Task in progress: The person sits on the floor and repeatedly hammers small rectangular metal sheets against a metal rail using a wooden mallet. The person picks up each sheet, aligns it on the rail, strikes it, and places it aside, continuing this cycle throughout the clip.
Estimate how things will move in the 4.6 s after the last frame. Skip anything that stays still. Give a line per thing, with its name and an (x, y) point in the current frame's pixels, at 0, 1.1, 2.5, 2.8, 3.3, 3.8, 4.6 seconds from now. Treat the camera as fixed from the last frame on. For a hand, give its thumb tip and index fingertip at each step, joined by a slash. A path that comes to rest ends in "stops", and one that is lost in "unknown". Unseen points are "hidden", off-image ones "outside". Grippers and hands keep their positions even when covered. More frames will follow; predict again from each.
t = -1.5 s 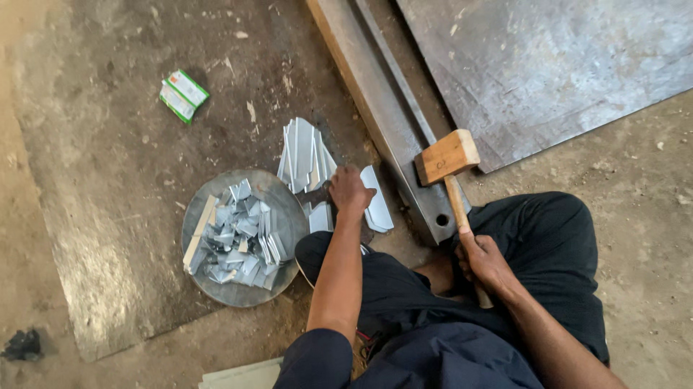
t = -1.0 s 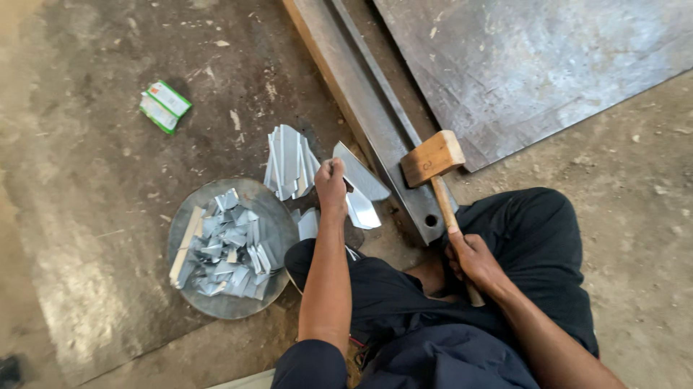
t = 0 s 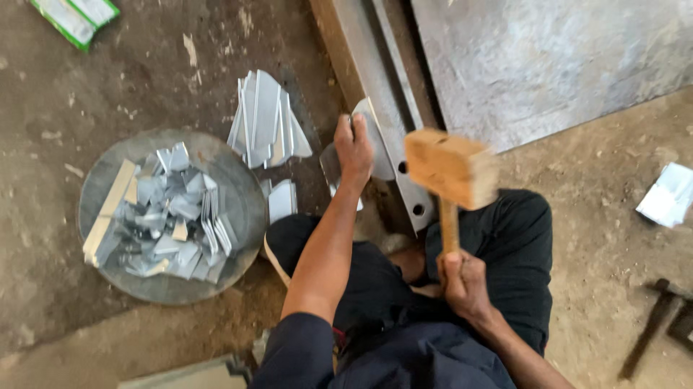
wooden mallet: (448, 205) (427, 140) (426, 160) (420, 175) (432, 197) (437, 172) (443, 177)
small silver metal sheet: (376, 140) (377, 141) (377, 140) (373, 135) (377, 139) (268, 106) (266, 114)
small silver metal sheet: (343, 181) (343, 181) (343, 181) (343, 181) (343, 181) (343, 181) (341, 165)
left hand: (358, 114)/(357, 127) (359, 113)/(360, 125) (357, 113)/(360, 126) (359, 114)/(360, 126) (359, 117)/(361, 129) (293, 107)/(270, 81) (339, 151)/(327, 142)
right hand: (448, 248)/(443, 271) (430, 193)/(429, 222) (437, 209)/(441, 233) (443, 231)/(445, 251) (451, 245)/(454, 267) (443, 222)/(440, 250) (450, 224)/(444, 254)

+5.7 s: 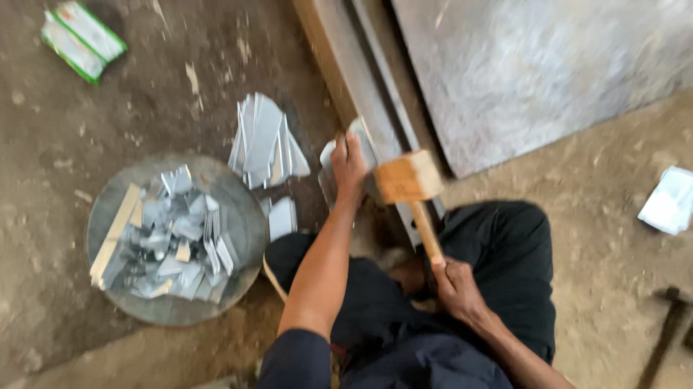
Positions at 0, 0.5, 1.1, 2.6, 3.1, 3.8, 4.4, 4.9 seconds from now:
wooden mallet: (418, 207) (414, 173) (398, 144) (449, 219) (441, 188) (435, 189) (434, 188) (435, 205)
small silver metal sheet: (366, 157) (372, 158) (373, 160) (374, 157) (367, 157) (255, 136) stops
small silver metal sheet: hidden hidden hidden hidden hidden (348, 179) (362, 160) (371, 157)
left hand: (351, 134)/(357, 147) (351, 133)/(358, 144) (349, 132)/(357, 139) (351, 133)/(357, 145) (358, 142)/(355, 142) (349, 185)/(325, 154) (345, 136)/(346, 131) (356, 135)/(359, 144)
right hand: (440, 261)/(442, 287) (429, 225)/(429, 252) (419, 199)/(424, 222) (447, 257)/(446, 278) (449, 248)/(447, 275) (445, 236)/(440, 265) (445, 235)/(442, 265) (444, 256)/(443, 280)

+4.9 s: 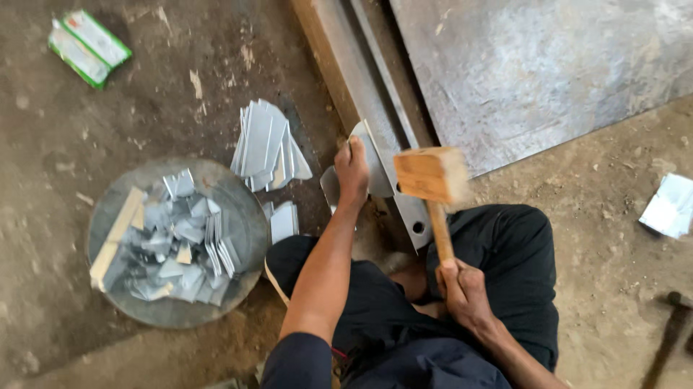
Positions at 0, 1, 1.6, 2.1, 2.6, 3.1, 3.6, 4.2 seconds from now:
wooden mallet: (436, 209) (411, 161) (400, 147) (413, 174) (440, 215) (444, 188) (435, 192) (436, 192)
small silver metal sheet: (372, 161) (374, 161) (376, 162) (373, 160) (374, 162) (367, 160) (258, 154) (258, 154)
small silver metal sheet: (368, 224) (368, 224) (368, 224) (368, 224) (368, 224) (368, 224) (368, 224) (385, 203)
left hand: (358, 139)/(361, 148) (354, 138)/(361, 147) (355, 137)/(360, 151) (354, 137)/(361, 151) (354, 137)/(360, 150) (361, 147)/(357, 140) (323, 153)/(289, 134) (354, 167)/(347, 159)
right hand: (446, 259)/(444, 284) (429, 213)/(429, 236) (419, 201)/(425, 225) (435, 225)/(441, 247) (446, 252)/(451, 275) (449, 245)/(445, 271) (445, 239)/(442, 269) (446, 239)/(444, 269)

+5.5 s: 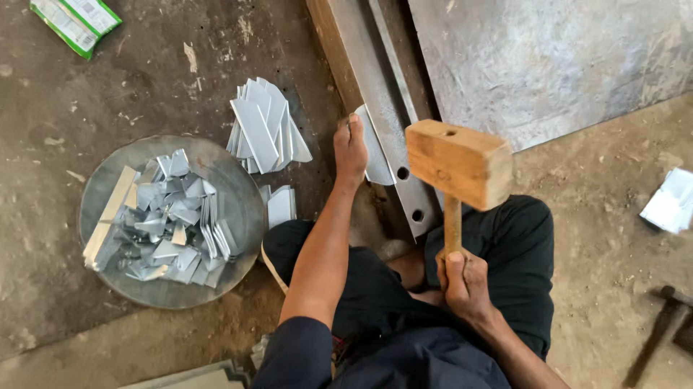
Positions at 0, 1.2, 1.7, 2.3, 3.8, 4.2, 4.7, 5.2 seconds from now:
wooden mallet: (453, 205) (411, 133) (432, 159) (419, 186) (433, 180) (436, 177) (441, 175) (436, 171)
small silver metal sheet: (375, 147) (372, 141) (373, 143) (373, 142) (261, 115) stops
round metal tray of scraps: (173, 221) (173, 221) (173, 221) (173, 221) (173, 221) (175, 219) (165, 222) (161, 233)
left hand: (355, 117)/(361, 133) (353, 109)/(359, 121) (352, 112)/(359, 125) (354, 116)/(363, 125) (286, 136)/(264, 118) (270, 197)/(252, 194) (248, 179)/(237, 178) (296, 216)/(263, 189)
right hand: (449, 248)/(444, 275) (420, 187)/(428, 211) (429, 200)/(432, 223) (440, 238)/(441, 254) (441, 227)/(435, 255) (444, 224)/(438, 255) (449, 221)/(442, 253) (443, 218)/(437, 248)

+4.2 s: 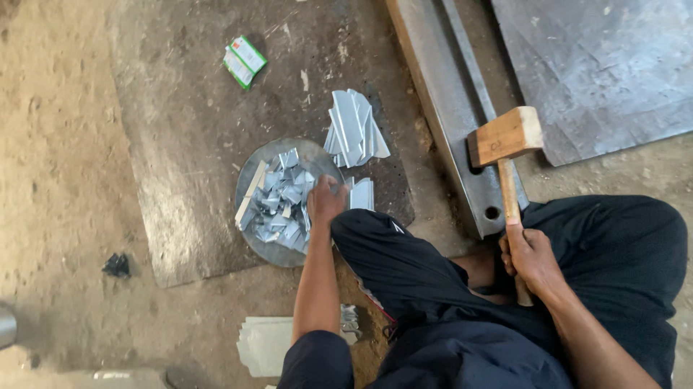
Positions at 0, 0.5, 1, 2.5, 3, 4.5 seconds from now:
round metal tray of scraps: (288, 202) (281, 203) (275, 209) stops
small stack of metal sheets: (362, 196) (362, 196) (362, 196) (348, 175) (421, 162) (426, 188)
left hand: (347, 185)/(334, 181) (332, 169)/(324, 169) (366, 201)/(339, 177) (362, 186)/(349, 171) (416, 146)/(404, 145) (416, 140)/(414, 148)

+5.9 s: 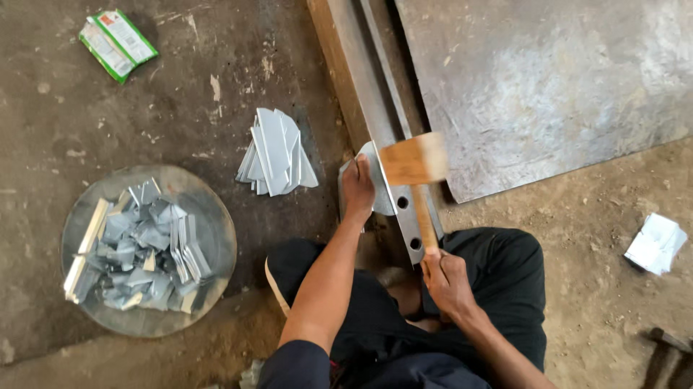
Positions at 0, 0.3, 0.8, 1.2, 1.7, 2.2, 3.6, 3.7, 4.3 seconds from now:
wooden mallet: (419, 192) (416, 181) (409, 165) (436, 194) (448, 220) (439, 232) (439, 214) (438, 212) (444, 233)
small silver metal sheet: (379, 179) (379, 180) (380, 180) (379, 180) (379, 180) (378, 181) (246, 169) stops
small silver metal sheet: hidden hidden hidden hidden hidden hidden (350, 195) (356, 189) (378, 182)
left hand: (362, 157)/(367, 169) (364, 155)/(368, 167) (362, 154)/(368, 163) (363, 155)/(368, 169) (364, 158)/(366, 174) (362, 160)/(368, 171) (348, 173)/(339, 165) (345, 164)/(344, 155) (365, 162)/(367, 172)
right hand: (429, 247)/(428, 274) (424, 233)/(425, 256) (421, 224)/(426, 247) (435, 236)/(436, 259) (446, 268)/(446, 290) (446, 285)/(444, 302) (446, 260)/(444, 291) (447, 259)/(444, 290) (450, 285)/(447, 314)

